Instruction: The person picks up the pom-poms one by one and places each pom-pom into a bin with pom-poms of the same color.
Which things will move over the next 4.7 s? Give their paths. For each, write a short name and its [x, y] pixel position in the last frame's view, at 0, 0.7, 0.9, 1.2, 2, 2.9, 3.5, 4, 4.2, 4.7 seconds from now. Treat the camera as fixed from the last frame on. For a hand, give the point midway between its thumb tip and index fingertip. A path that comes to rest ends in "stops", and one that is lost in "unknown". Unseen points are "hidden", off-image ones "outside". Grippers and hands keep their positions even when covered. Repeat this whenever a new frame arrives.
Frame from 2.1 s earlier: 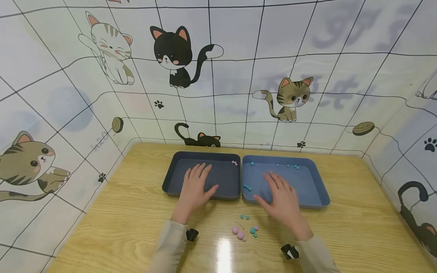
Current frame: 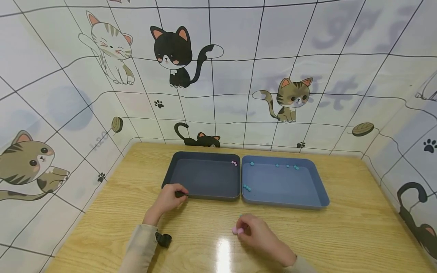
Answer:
large pink pom-pom: [240, 231] [236, 210] [234, 206] [231, 196] [230, 200] [243, 215] [234, 184] [224, 174] [221, 169] [217, 165]
large pink pom-pom: [235, 231] [231, 208] [229, 203] [227, 195] [225, 200] [226, 209] stops
right hand: [240, 233] [237, 212] [235, 207] [232, 198] [230, 201] [243, 216] [234, 184] [225, 173] [222, 169] [217, 164]

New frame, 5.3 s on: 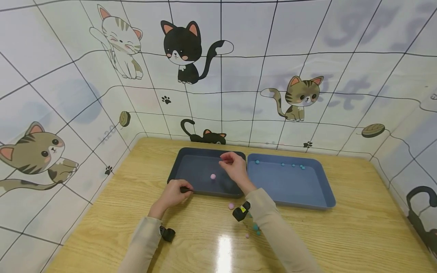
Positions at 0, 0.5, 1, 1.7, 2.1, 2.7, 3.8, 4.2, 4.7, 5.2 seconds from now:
large pink pom-pom: [231, 206] [231, 206] [231, 206] [231, 206] [231, 206] [231, 206] [228, 213] [225, 203] [224, 187] [222, 179]
right hand: [223, 160] [227, 165] [230, 180] [231, 201] [232, 208] [232, 210] [229, 214] [225, 204] [224, 189] [222, 179]

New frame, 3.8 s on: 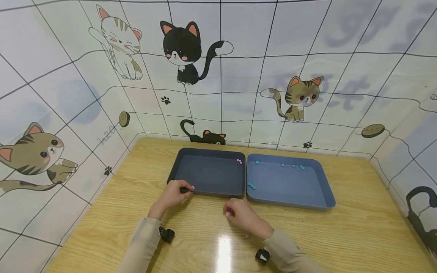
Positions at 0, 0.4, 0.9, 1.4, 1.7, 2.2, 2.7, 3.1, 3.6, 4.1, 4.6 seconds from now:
large pink pom-pom: [228, 214] [225, 204] [224, 188] [221, 180] [219, 175] [218, 170] [219, 168] [198, 184] stops
right hand: [229, 215] [225, 205] [224, 189] [222, 180] [220, 174] [220, 169] [221, 167] [223, 166] [224, 168] [228, 175] [232, 188]

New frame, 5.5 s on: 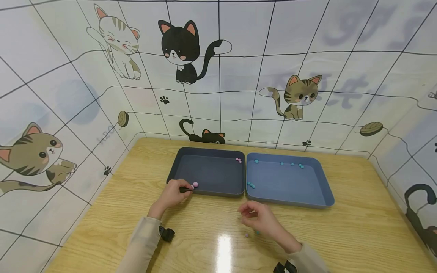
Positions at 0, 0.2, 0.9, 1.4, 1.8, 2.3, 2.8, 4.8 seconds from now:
tiny pink pom-pom: [247, 236] [247, 236] [247, 236] [246, 235] [245, 234] [240, 217] [234, 198] [221, 174]
right hand: [242, 217] [243, 224] [244, 236] [244, 236] [245, 237] [241, 219] [236, 198] [224, 169]

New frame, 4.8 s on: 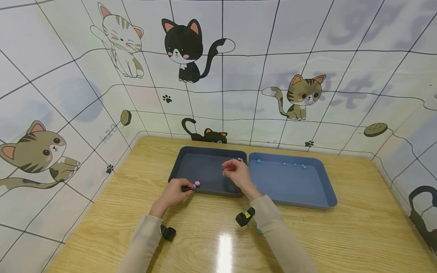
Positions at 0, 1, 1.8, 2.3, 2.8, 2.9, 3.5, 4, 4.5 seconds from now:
tiny pink pom-pom: [223, 174] hidden [230, 192] stops
right hand: [226, 169] [232, 173] [241, 188] [249, 197] [256, 207] [257, 209] [261, 219] [262, 223] [262, 223]

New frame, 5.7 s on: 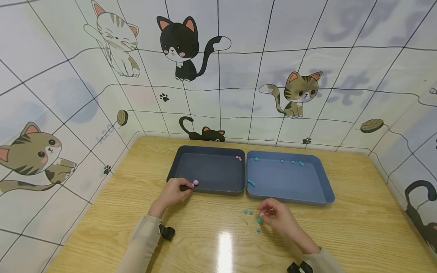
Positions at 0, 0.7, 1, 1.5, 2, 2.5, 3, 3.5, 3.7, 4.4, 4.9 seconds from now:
medium pink pom-pom: [262, 215] [250, 195] [242, 187] [232, 177] [225, 172] [221, 168] [202, 178] stops
right hand: [261, 213] [250, 194] [242, 185] [233, 176] [226, 171] [223, 166] [226, 165] [238, 166] [243, 169] [260, 178] [277, 182]

